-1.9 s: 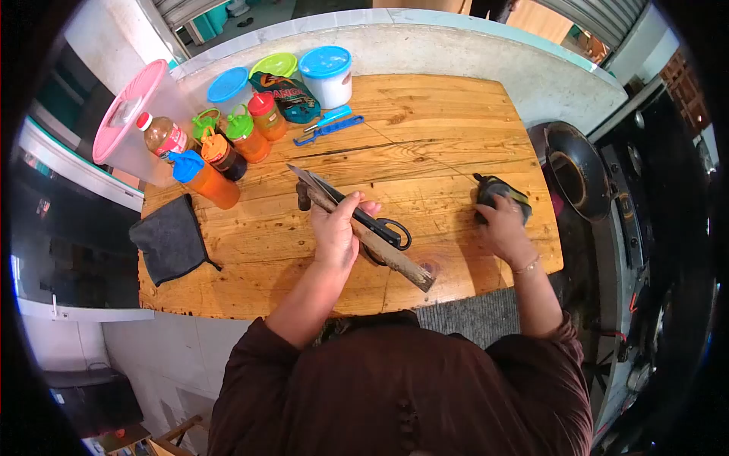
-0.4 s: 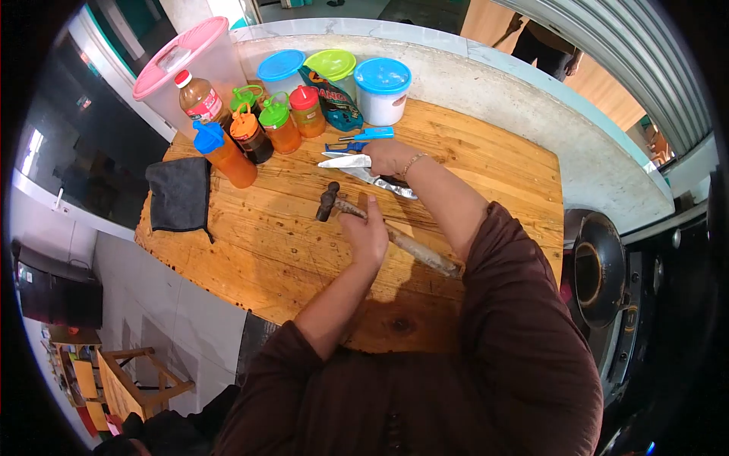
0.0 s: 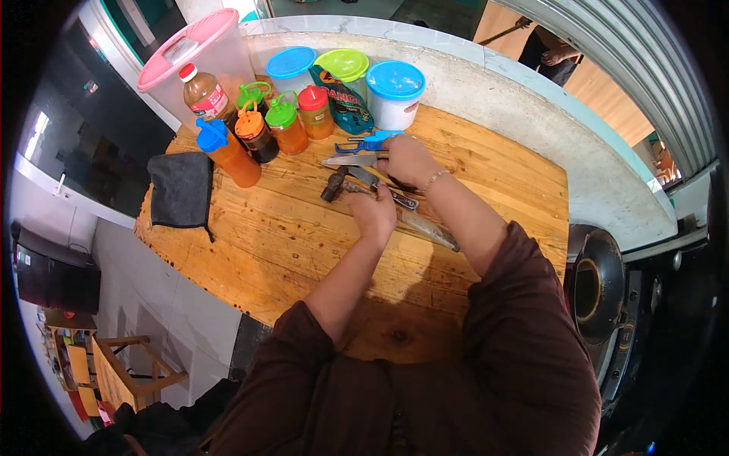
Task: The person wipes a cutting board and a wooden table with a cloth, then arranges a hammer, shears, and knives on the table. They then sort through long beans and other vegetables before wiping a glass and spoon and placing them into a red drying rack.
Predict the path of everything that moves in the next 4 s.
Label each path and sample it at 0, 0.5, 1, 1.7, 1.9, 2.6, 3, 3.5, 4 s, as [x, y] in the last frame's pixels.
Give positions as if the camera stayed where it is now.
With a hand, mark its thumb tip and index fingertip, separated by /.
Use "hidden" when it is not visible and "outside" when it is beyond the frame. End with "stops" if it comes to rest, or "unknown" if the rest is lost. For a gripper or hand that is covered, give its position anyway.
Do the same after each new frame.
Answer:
wooden-handled hammer: [390, 210] [401, 183] [358, 211] [366, 190] [372, 193] stops
black-handled knife: [367, 161] [382, 162] stops
orange sauce bottle with blue cap: [230, 154] [230, 154] [230, 154] [230, 154] [230, 154] [208, 168] [194, 173] [213, 160] [250, 130]
dark sauce bottle with orange cap: [256, 135] [256, 135] [256, 135] [256, 135] [256, 135] [256, 135] [255, 135] [277, 154] [306, 140]
left hand: [383, 181]/[359, 191] [418, 177]/[401, 177] [354, 239]/[345, 234] [194, 203]/[186, 204] [178, 182]/[166, 172] [226, 185]/[218, 170] [214, 187]/[206, 173] [233, 173]/[224, 157] [267, 154]/[245, 132]
right hand: [378, 162]/[389, 155] [433, 211]/[441, 202] [369, 221]/[381, 212] [361, 203]/[374, 181] [367, 222]/[380, 205] [264, 198]/[277, 185] [239, 156]/[269, 147] [264, 174]/[289, 165] [298, 165]/[323, 147]

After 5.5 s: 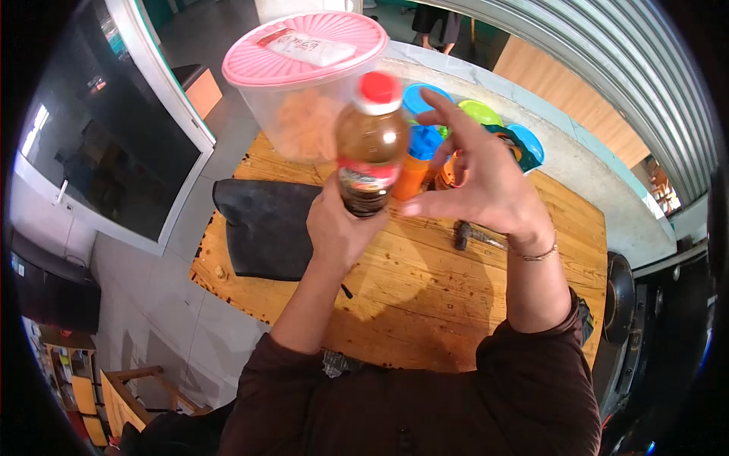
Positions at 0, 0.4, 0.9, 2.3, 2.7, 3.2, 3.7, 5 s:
orange sauce bottle with blue cap: [417, 165] [417, 165] [417, 165] [417, 165] [417, 165] [417, 164] [420, 180] [364, 150]
large sauce bottle with red cap: [370, 154] [439, 57] [439, 35] [401, 96] stops
dark sauce bottle with green cap: [394, 143] [394, 143] [390, 144] [380, 158] [380, 158] [380, 158] [380, 158] [400, 160]
left hand: [386, 205]/[349, 172] [363, 172]/[351, 135] [399, 161]/[385, 126] [340, 154]/[293, 143] [406, 206]/[367, 176] [418, 195]/[390, 179] [427, 210]/[398, 189] [370, 184]/[357, 158]
right hand: [409, 184]/[429, 126] [425, 39]/[447, 24] [422, 27]/[460, 20] [397, 117]/[409, 98] [452, 219]/[453, 212] [442, 208]/[473, 192] [441, 190]/[468, 185] [385, 179]/[416, 167]

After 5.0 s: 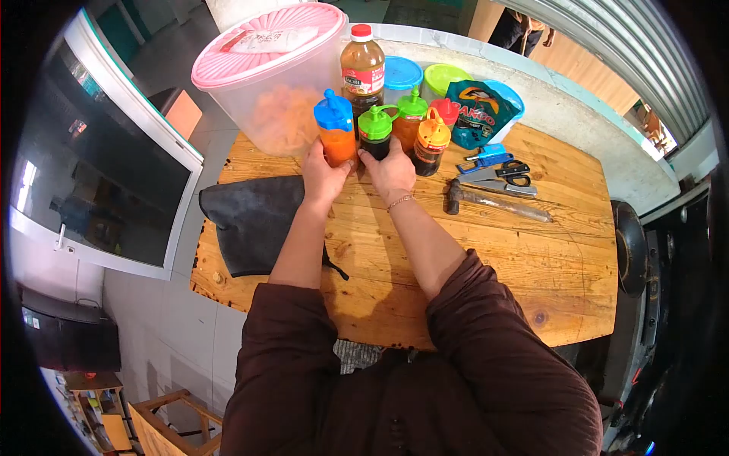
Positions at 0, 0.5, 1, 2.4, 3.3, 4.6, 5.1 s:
wooden-handled hammer: [496, 203] [496, 203] [496, 203] [496, 203] [512, 208] [551, 185] [541, 174]
black-handled kitchen shears: [507, 178] [507, 178] [507, 178] [507, 178] [507, 178] [554, 162] [547, 159]
black-handled knife: [496, 173] [496, 173] [496, 173] [496, 173] [496, 173] [550, 169] [546, 163]
silver-handled knife: [501, 187] [501, 187] [501, 187] [501, 187] [501, 187] [554, 177] [546, 170]
dark blue utility cutter: [486, 162] [486, 162] [486, 162] [486, 162] [486, 162] [552, 156] [541, 153]
light blue small tool: [489, 152] [489, 152] [489, 152] [489, 152] [489, 152] [554, 150] [551, 146]
dark grey cloth with loop: [255, 223] [255, 223] [270, 226] [552, 307] [554, 284] stops
orange sauce bottle with blue cap: [336, 130] [353, 129] stops
dark sauce bottle with green cap: [375, 133] [392, 143] stops
left hand: [349, 163]/[331, 140] [360, 162]/[342, 135] [278, 246]/[253, 227] [471, 236]/[466, 223] [501, 214]/[488, 146] [543, 194]/[549, 144] [533, 176]/[533, 165]
right hand: [362, 155]/[393, 138] [380, 175]/[407, 156] [345, 242]/[349, 219] [546, 319]/[556, 297] [542, 222]/[541, 203] [570, 198]/[570, 191] [559, 174]/[566, 147]

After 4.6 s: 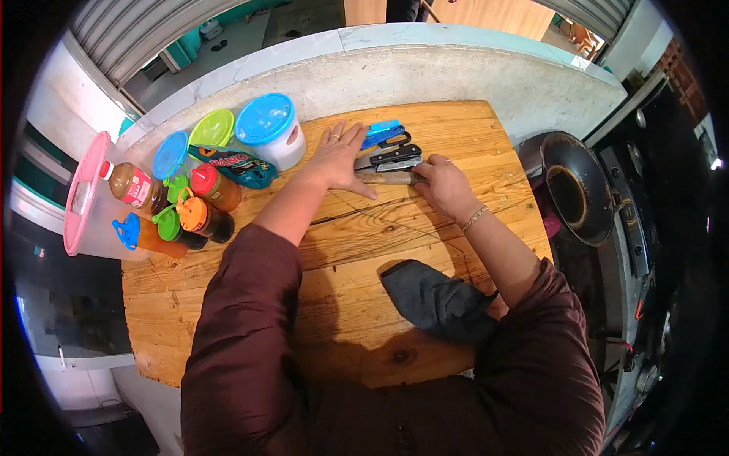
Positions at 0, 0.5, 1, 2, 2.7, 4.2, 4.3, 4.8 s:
wooden-handled hammer: [385, 178] [367, 171] [365, 154] [374, 153] [363, 154] stops
black-handled kitchen shears: [385, 145] [375, 145] [368, 135] [389, 126] stops
black-handled knife: [378, 158] [369, 154] [366, 139] stops
silver-handled knife: [386, 166] [372, 162] [369, 146] [385, 145] stops
dark blue utility cutter: [380, 138] [362, 141] [354, 130] stops
light blue small tool: [383, 128] [377, 125] [365, 121] stops
dark grey cloth with loop: [437, 301] [437, 301] [437, 301] [437, 301] [438, 112] [283, 337] [405, 328] [261, 311]
left hand: [370, 198]/[364, 128] [348, 182]/[344, 169] [349, 158]/[346, 145] [355, 162]/[343, 143] [411, 184]/[411, 166] [168, 382]/[162, 377] [168, 381]/[162, 375] [177, 357]/[163, 349]
right hand: [417, 185]/[417, 174] [390, 160]/[394, 117] [378, 126]/[374, 115] [421, 276]/[401, 233] [434, 108]/[442, 107] [283, 382]/[267, 367] [379, 370]/[384, 351] [252, 355]/[247, 334]

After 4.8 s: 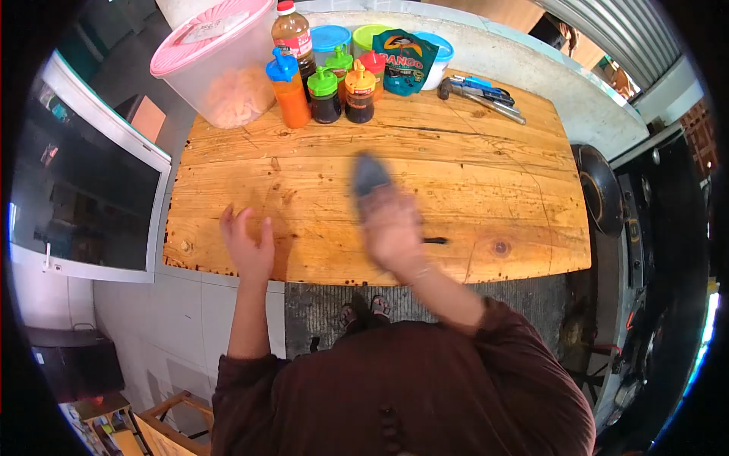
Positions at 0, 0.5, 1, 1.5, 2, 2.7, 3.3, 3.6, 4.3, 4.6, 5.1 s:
dark grey cloth with loop: [375, 196] [542, 197] [267, 206] [171, 239] [173, 171] [408, 228] [498, 264] [285, 243] [272, 389] [253, 412] outside
left hand: [266, 222]/[248, 210] [203, 260]/[190, 257] [175, 236]/[167, 231] [130, 254]/[124, 247] [138, 263]/[136, 258] [202, 249]/[197, 231] [243, 252]/[236, 217] [242, 253]/[237, 217] [244, 296]/[257, 276] [248, 321]/[266, 316] [254, 443]/[268, 442]
right hand: [374, 226]/[377, 202] [534, 196]/[545, 190] [269, 228]/[266, 199] [163, 239]/[163, 232] [177, 189]/[175, 182] [385, 251]/[394, 243] [492, 263]/[499, 257] [275, 270]/[277, 251] [300, 383]/[297, 388] [279, 420]/[270, 416] outside

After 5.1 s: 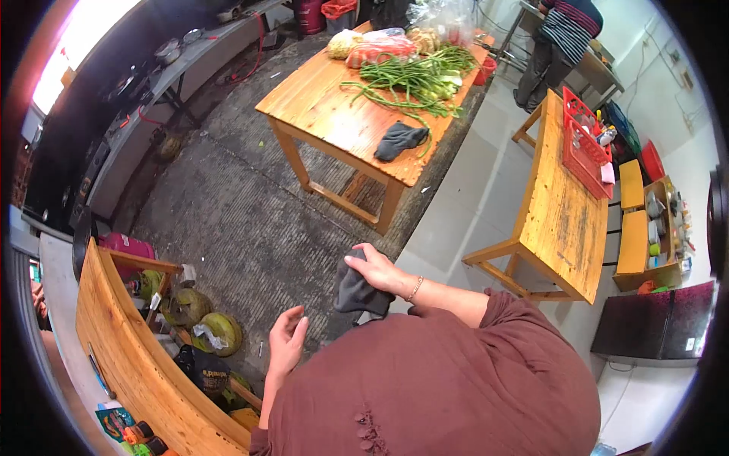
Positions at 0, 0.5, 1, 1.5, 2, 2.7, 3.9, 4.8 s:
dark grey cloth with loop: [360, 290] [339, 267] [455, 213] [523, 181] [502, 167] [486, 132] [491, 107] [481, 108]
bunch of long green beans: [396, 80] [396, 80] [396, 80] [396, 80] [396, 80] [393, 83] [384, 85] [381, 92]
left hand: [305, 320]/[299, 307] [331, 259]/[329, 245] [419, 202]/[414, 193] [447, 146]/[443, 142] [391, 85]/[369, 109] [389, 82]/[388, 84] [376, 72]/[370, 72] [368, 85]/[350, 80]
right hand: [347, 259]/[356, 249] [362, 266]/[351, 259] [456, 212]/[452, 211] [529, 163]/[529, 182] [503, 159]/[505, 169] [486, 125]/[489, 132] [489, 101]/[491, 105] [479, 102]/[481, 105]

